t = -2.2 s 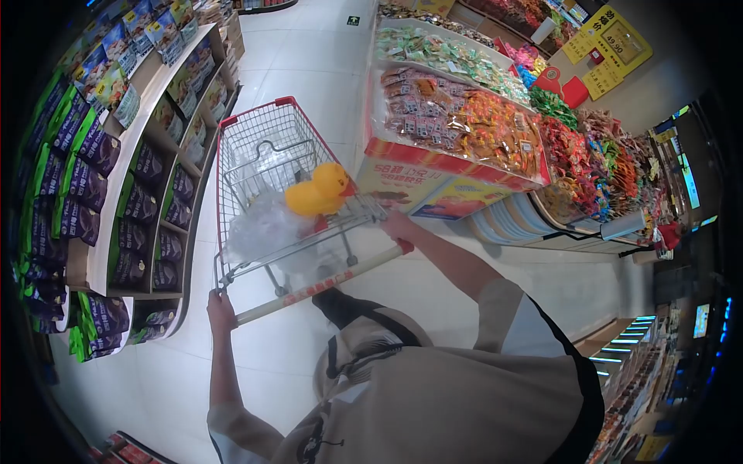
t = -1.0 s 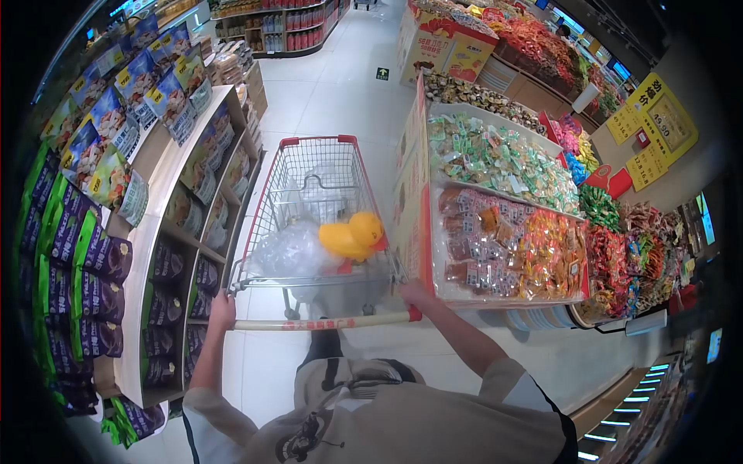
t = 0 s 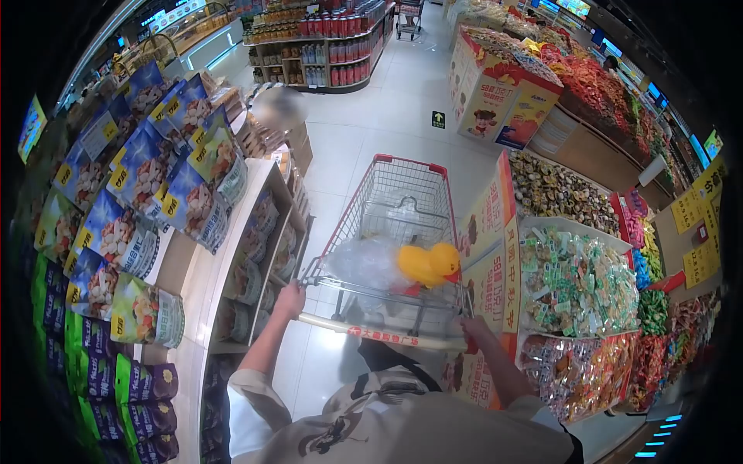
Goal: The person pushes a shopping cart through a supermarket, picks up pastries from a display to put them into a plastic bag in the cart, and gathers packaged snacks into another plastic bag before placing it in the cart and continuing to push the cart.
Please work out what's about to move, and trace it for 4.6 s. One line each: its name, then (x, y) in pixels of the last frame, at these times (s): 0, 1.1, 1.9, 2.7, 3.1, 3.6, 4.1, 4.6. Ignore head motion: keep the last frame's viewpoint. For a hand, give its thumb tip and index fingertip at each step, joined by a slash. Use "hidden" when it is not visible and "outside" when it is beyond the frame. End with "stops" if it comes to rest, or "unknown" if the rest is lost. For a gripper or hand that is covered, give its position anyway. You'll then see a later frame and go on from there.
wire shopping cart with red trim: (395, 238) (401, 123) (426, 98) (469, 94) (486, 91) (504, 91) (513, 91) (536, 104)
left hand: (302, 288)/(298, 286) (338, 135)/(334, 141) (382, 92)/(377, 101) (426, 80)/(422, 86) (450, 72)/(444, 79) (470, 71)/(464, 76) (487, 73)/(481, 77) (505, 84)/(503, 86)
right hand: (459, 322)/(462, 325) (450, 187)/(452, 189) (466, 157)/(467, 159) (476, 137)/(475, 140) (481, 127)/(480, 129) (499, 127)/(494, 129) (515, 122)/(508, 124) (535, 133)/(529, 135)

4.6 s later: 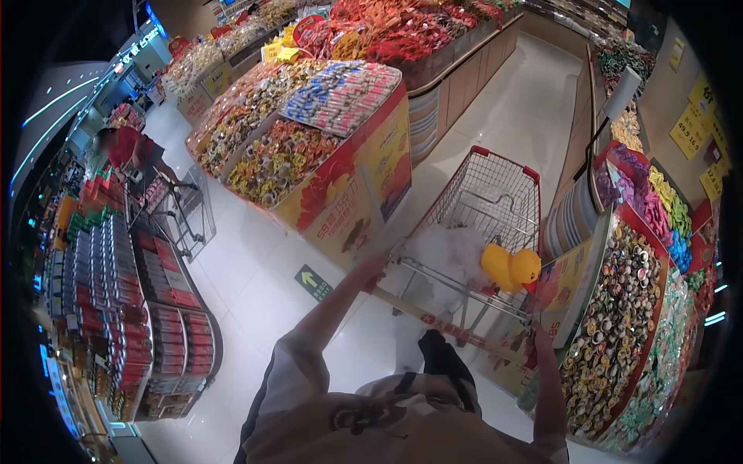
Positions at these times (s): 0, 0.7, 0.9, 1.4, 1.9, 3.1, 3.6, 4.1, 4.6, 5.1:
wire shopping cart with red trim: (478, 234) (514, 179) (521, 171) (538, 142) (547, 125) (554, 82) (552, 70) (548, 58) (551, 54) (559, 51)
left hand: (387, 262)/(387, 264) (432, 212)/(436, 201) (446, 198)/(446, 192) (476, 161)/(473, 157) (492, 140)/(490, 138) (507, 71)/(501, 79) (507, 56)/(502, 62) (510, 49)/(503, 54) (516, 49)/(511, 53) (527, 43)/(524, 47)
right hand: (537, 319)/(530, 331) (570, 249)/(562, 263) (574, 241)/(570, 254) (587, 209)/(583, 222) (593, 187)/(589, 199) (579, 122)/(576, 128) (570, 103)/(565, 108) (568, 87)/(565, 90) (574, 79)/(572, 83) (578, 74)/(577, 77)

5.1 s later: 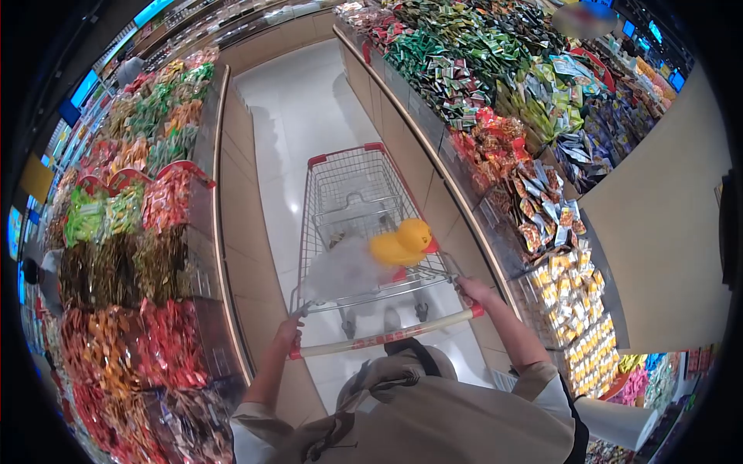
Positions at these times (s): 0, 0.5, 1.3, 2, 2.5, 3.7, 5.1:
wire shopping cart with red trim: (365, 230) (358, 191) (350, 177) (346, 145) (335, 133) (335, 71) (329, 97)
clear plastic snack bag: hidden (342, 188) (335, 167) (326, 141) (279, 62) (316, 41) (333, 45)
left hand: (300, 314)/(303, 325) (298, 267)/(302, 279) (317, 149)/(316, 155) (310, 135)/(310, 136) (285, 50)/(286, 50) (296, 34)/(297, 40) (310, 16)/(313, 14)
right hand: (457, 279)/(457, 290) (448, 227)/(450, 238) (436, 198)/(437, 204) (417, 170)/(419, 178) (404, 152)/(406, 159) (373, 88)/(374, 96) (355, 45)/(346, 45)

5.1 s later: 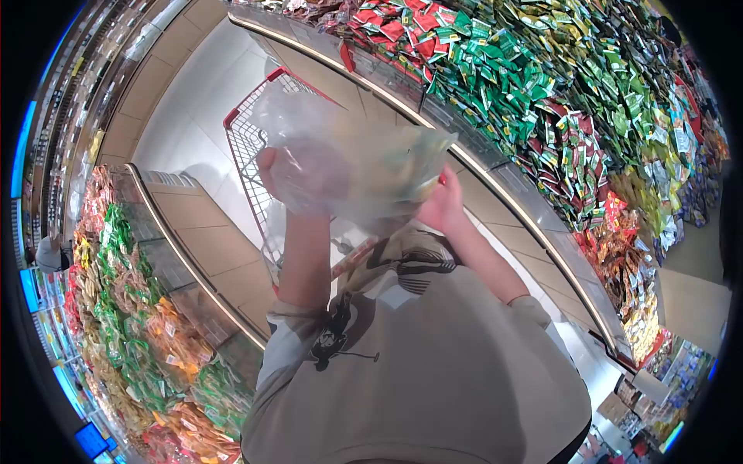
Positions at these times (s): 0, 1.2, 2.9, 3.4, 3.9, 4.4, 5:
clear plastic snack bag: (354, 162) (350, 146) outside outside outside outside outside
left hand: (254, 148)/(274, 154) (346, 144)/(375, 146) outside unknown
right hand: (437, 169)/(403, 165) (429, 153)/(394, 143) outside unknown

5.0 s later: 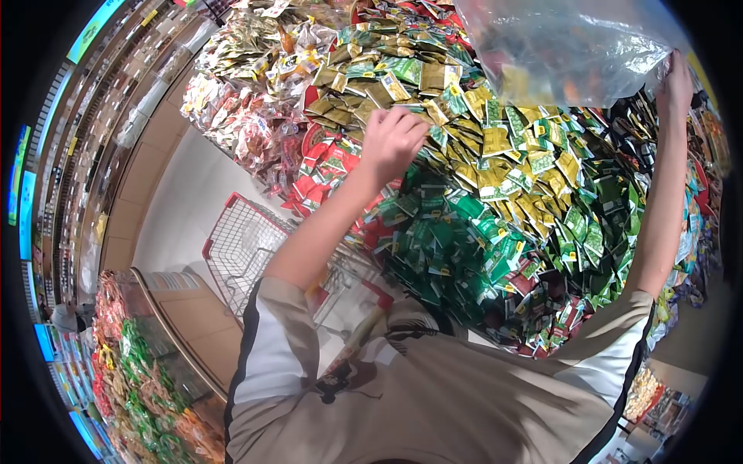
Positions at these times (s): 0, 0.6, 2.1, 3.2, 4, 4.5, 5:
wire shopping cart with red trim: (284, 269) (284, 269) (284, 269) (291, 259) (277, 242) (260, 230) (241, 217)
clear plastic snack bag: (567, 52) (572, 75) (369, 220) (275, 285) (260, 294) (238, 279) (214, 252)
left hand: (421, 138)/(426, 130) (415, 131)/(411, 122) (305, 267)/(302, 253) (270, 386)/(269, 385) (242, 364)/(244, 364) (220, 343)/(223, 343) (190, 315)/(193, 316)
right hand: (674, 51)/(669, 43) (686, 84)/(681, 75) (380, 255)/(368, 234) (270, 268)/(272, 267) (278, 308)/(276, 300) (262, 292)/(263, 284) (233, 251)/(237, 246)

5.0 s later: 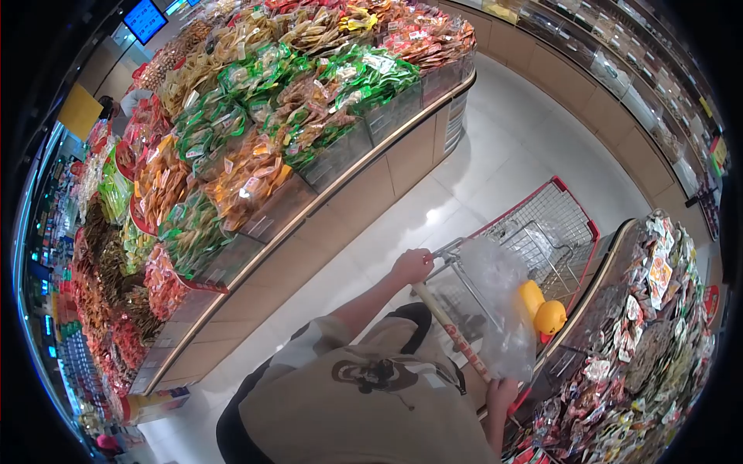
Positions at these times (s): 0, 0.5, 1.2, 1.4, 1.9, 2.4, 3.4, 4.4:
wire shopping cart with red trim: (520, 269) (540, 208) (558, 156) (572, 150) (598, 143) (601, 129) (628, 112) (657, 118)
clear plastic snack bag: (502, 304) (527, 257) (555, 210) (568, 204) (612, 191) (579, 155) (615, 127) (615, 127)
left hand: (430, 262)/(427, 262) (469, 208)/(465, 210) (507, 150)/(503, 153) (518, 145)/(513, 147) (532, 137)/(529, 136) (537, 115)/(535, 116) (578, 93)/(574, 95) (625, 98)/(622, 100)
right hand: (497, 376)/(500, 378) (533, 322)/(534, 332) (566, 259)/(568, 270) (573, 250)/(576, 259) (622, 196)/(628, 193) (602, 158)/(606, 160) (621, 161)/(619, 167) (646, 143)/(643, 147)

